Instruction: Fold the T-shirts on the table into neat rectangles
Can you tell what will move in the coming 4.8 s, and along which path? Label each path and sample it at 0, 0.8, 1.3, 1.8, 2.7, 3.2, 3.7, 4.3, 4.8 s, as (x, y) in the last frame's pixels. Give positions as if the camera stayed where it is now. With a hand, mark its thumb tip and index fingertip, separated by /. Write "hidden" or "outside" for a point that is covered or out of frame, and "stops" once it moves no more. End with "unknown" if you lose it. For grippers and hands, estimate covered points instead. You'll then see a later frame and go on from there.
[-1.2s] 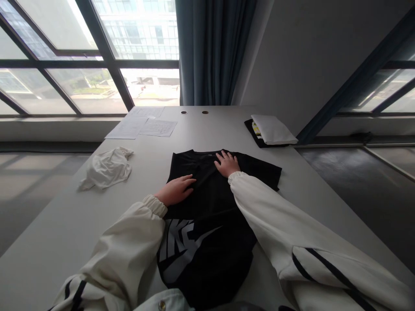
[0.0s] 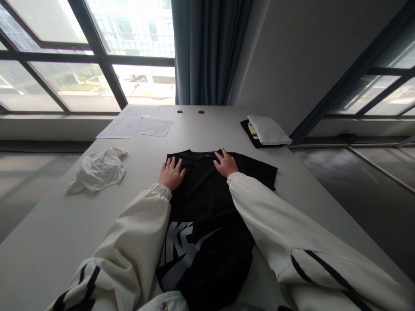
black Nike T-shirt: (207, 212) (212, 210) (211, 210) (212, 210) (211, 209) (211, 209) (211, 208) (211, 202) (207, 196)
right hand: (214, 161)/(215, 152) (263, 177)/(268, 171) (269, 175)/(276, 171) (274, 174)/(275, 170) (241, 184)/(235, 170) (242, 183)/(237, 174) (246, 173)/(243, 163) (238, 161)/(236, 153) (240, 157)/(236, 152)

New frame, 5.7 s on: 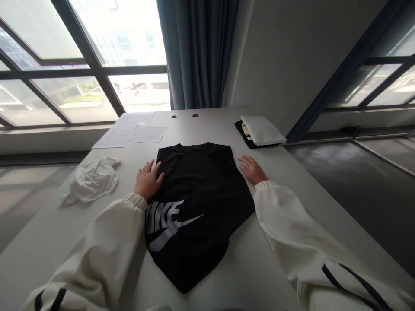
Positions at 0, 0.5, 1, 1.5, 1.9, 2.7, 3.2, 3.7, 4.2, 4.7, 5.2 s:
black Nike T-shirt: (199, 193) (197, 191) (197, 185) (196, 170) (197, 172) (197, 171) (196, 171) (195, 173) (196, 172) (196, 177) (195, 181)
left hand: (163, 175)/(161, 163) (157, 211)/(159, 209) (160, 203)/(162, 190) (163, 183)/(165, 175) (180, 231)/(181, 224) (168, 205)/(164, 210) (165, 202)/(160, 209) (162, 200)/(157, 208) (161, 199)/(157, 207) (161, 202)/(156, 210) (156, 213)/(151, 223)
right hand: (241, 164)/(237, 156) (224, 205)/(216, 195) (223, 197)/(219, 185) (227, 174)/(222, 170) (209, 216)/(202, 209) (209, 199)/(208, 198) (226, 191)/(219, 187) (217, 209)/(213, 200) (236, 195)/(232, 191) (234, 207)/(236, 200) (260, 227)/(250, 222)

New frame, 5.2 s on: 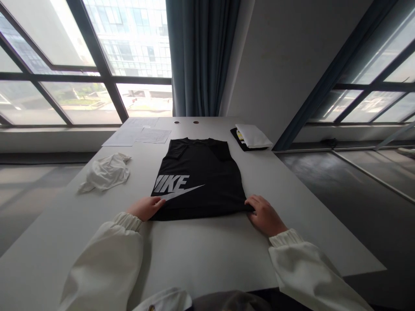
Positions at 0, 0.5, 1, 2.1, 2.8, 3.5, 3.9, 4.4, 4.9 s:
black Nike T-shirt: (199, 174) (200, 179) (201, 178) (202, 180) (204, 181) (204, 181) (204, 182) (202, 181) (200, 180)
left hand: (165, 200)/(159, 209) (154, 211)/(150, 218) (190, 224)/(198, 210) (191, 213)/(192, 199) (165, 206)/(160, 194) (154, 209)/(156, 200) (154, 207)/(156, 195) (151, 207)/(152, 200) (155, 210)/(156, 203)
right hand: (252, 211)/(244, 207) (265, 226)/(255, 229) (221, 217)/(219, 200) (210, 218)/(207, 201) (210, 219)/(208, 202) (211, 218)/(208, 202) (210, 218)/(208, 202) (205, 209)/(203, 198) (166, 160)/(168, 155)

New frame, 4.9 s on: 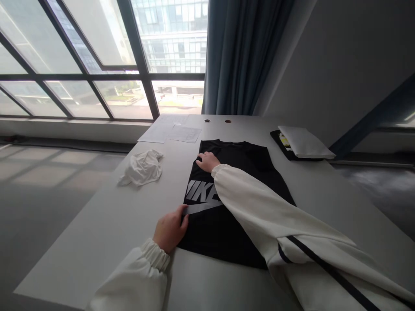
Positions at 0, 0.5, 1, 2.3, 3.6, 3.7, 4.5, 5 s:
black Nike T-shirt: (233, 188) (232, 188) (229, 187) (247, 189) (248, 188) (249, 188) (260, 204) (260, 204)
left hand: (185, 216)/(186, 207) (184, 224)/(189, 212) (189, 218)/(193, 205) (240, 245)/(244, 221) (229, 230)/(224, 206) (230, 228)/(223, 205) (218, 226)/(215, 204) (206, 225)/(206, 206)

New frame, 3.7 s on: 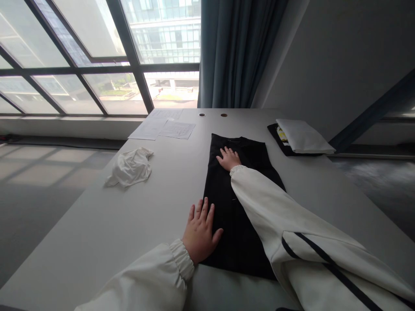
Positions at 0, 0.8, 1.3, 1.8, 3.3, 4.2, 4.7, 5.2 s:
black Nike T-shirt: (239, 188) (248, 206) (248, 206) (244, 203) (224, 195) (241, 197) (239, 195) (238, 195)
left hand: (220, 228)/(214, 205) (209, 226)/(206, 203) (196, 226)/(196, 206) (281, 275)/(295, 275) (224, 275)/(227, 267) (280, 293)/(289, 276) (271, 281)/(278, 258) (273, 282)/(279, 258)
right hand: (217, 155)/(220, 149) (282, 181)/(276, 176) (270, 179)/(265, 170) (261, 163)/(257, 157) (232, 153)/(233, 147) (261, 156)/(262, 151) (259, 163)/(259, 155) (259, 171)/(254, 162)

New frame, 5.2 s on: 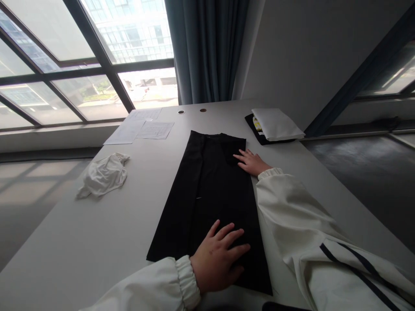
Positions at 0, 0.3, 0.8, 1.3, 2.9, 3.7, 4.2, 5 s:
left hand: (244, 272)/(251, 248) (245, 271)/(251, 248) (242, 272)/(251, 248) (243, 273)/(251, 249) (266, 270)/(269, 270) (271, 279)/(267, 278) (262, 274)/(261, 275) (233, 264)/(239, 271)
right hand: (238, 163)/(233, 155) (247, 164)/(240, 156) (248, 165)/(240, 157) (245, 163)/(237, 161) (244, 146)/(240, 142) (240, 142)/(243, 137) (239, 143)/(233, 134) (233, 146)/(239, 142)

